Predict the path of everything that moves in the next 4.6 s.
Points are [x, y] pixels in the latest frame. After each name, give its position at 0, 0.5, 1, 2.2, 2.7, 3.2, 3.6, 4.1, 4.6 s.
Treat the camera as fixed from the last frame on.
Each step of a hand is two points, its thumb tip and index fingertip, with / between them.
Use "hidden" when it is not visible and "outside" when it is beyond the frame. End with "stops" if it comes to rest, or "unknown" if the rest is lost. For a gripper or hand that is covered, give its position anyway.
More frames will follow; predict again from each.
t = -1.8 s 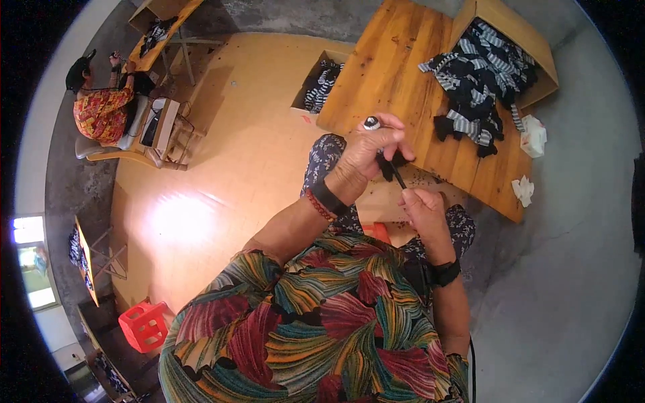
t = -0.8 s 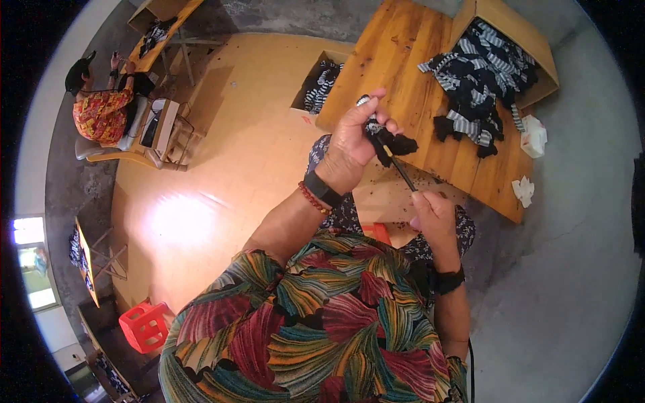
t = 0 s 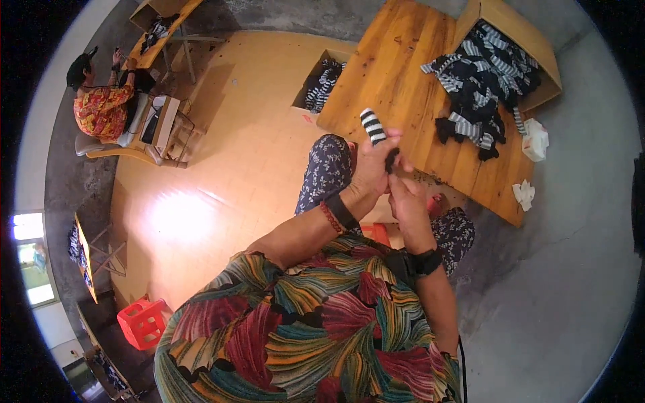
black-and-white striped fabric piece: [379, 136] [384, 148] [381, 134] [370, 138] [391, 153] [380, 138] [383, 143] [391, 151] [383, 136]
thin dark rod tool: [391, 173] [394, 173] [393, 167] [396, 181] [401, 188] [403, 185] [401, 182] [405, 187] [399, 185]
left hand: [394, 139]/[393, 131] [384, 112]/[388, 102] [387, 114]/[393, 106] [380, 113]/[381, 102] [389, 117]/[397, 117] [356, 97]/[381, 102] [366, 103]/[392, 108] [386, 116]/[401, 118] [402, 124]/[396, 112]
right hand: [392, 179]/[386, 195] [397, 178]/[395, 193] [390, 166]/[385, 180] [408, 200]/[415, 213] [404, 193]/[399, 205] [411, 205]/[406, 217] [403, 195]/[399, 208] [407, 191]/[401, 209] [402, 196]/[399, 213]

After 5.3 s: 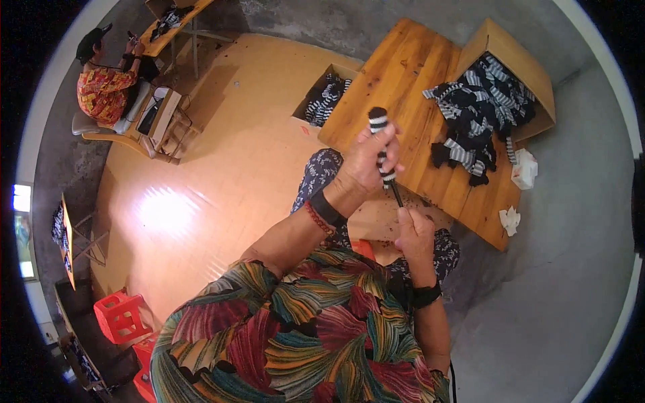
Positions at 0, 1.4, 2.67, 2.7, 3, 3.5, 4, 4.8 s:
black-and-white striped fabric piece: [382, 151] [388, 163] [391, 169] [391, 171] [392, 163] stops
left hand: [386, 124]/[395, 130] [391, 150]/[402, 152] [377, 128]/[401, 146] [379, 130]/[400, 146] [400, 145]/[402, 151] [402, 133]/[399, 137] [393, 130]/[402, 131] [390, 125]/[396, 133]
right hand: [401, 209]/[401, 223] [393, 199]/[387, 215] [399, 206]/[392, 220] [398, 205]/[391, 219] [399, 195]/[392, 208] [406, 201]/[398, 215] [407, 200]/[399, 214] [409, 207]/[403, 218]

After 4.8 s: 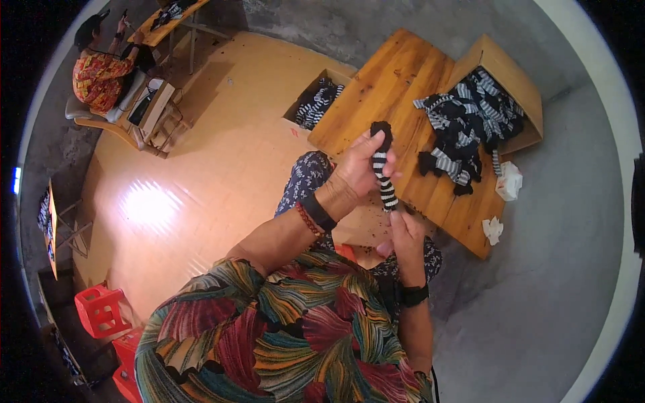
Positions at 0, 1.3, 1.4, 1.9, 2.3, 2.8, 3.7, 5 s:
black-and-white striped fabric piece: [380, 166] [385, 194] [387, 188] [384, 177] [390, 181] [384, 188] [378, 188] [388, 179]
left hand: [381, 131]/[386, 139] [400, 158]/[406, 157] [404, 163]/[410, 160] [383, 141]/[395, 146] [397, 157]/[403, 165] [388, 145]/[397, 155] [380, 155]/[388, 164] [380, 136]/[398, 149]
right hand: [395, 212]/[388, 222] [399, 218]/[398, 229] [394, 214]/[390, 226] [393, 215]/[384, 223] [394, 216]/[386, 224] [398, 226]/[394, 233] [385, 210]/[377, 221] [396, 222]/[387, 235]

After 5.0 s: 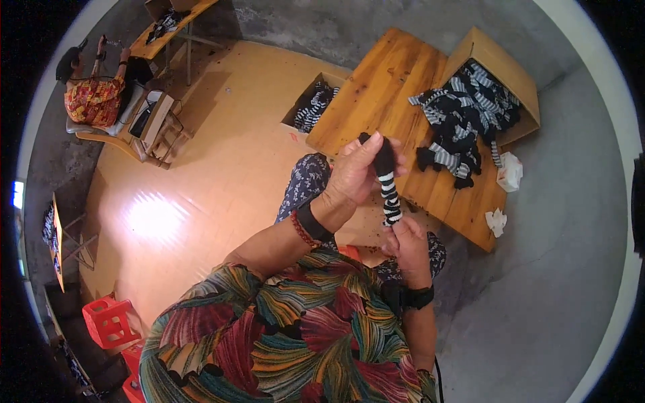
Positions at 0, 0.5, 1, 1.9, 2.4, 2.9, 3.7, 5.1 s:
black-and-white striped fabric piece: [386, 176] [394, 178] [393, 181] [410, 171] [383, 182] [402, 175] [400, 172] [393, 178]
left hand: [375, 133]/[394, 145] [378, 133]/[399, 152] [383, 143]/[402, 163] [405, 170]/[395, 182] [392, 156]/[394, 150] [404, 165]/[412, 164] [405, 154]/[406, 154] [395, 135]/[405, 140]
right hand: [397, 218]/[389, 232] [404, 214]/[393, 229] [397, 215]/[386, 229] [407, 205]/[397, 217] [400, 220]/[391, 232] [400, 208]/[388, 219] [399, 202]/[388, 213] [398, 211]/[386, 223]

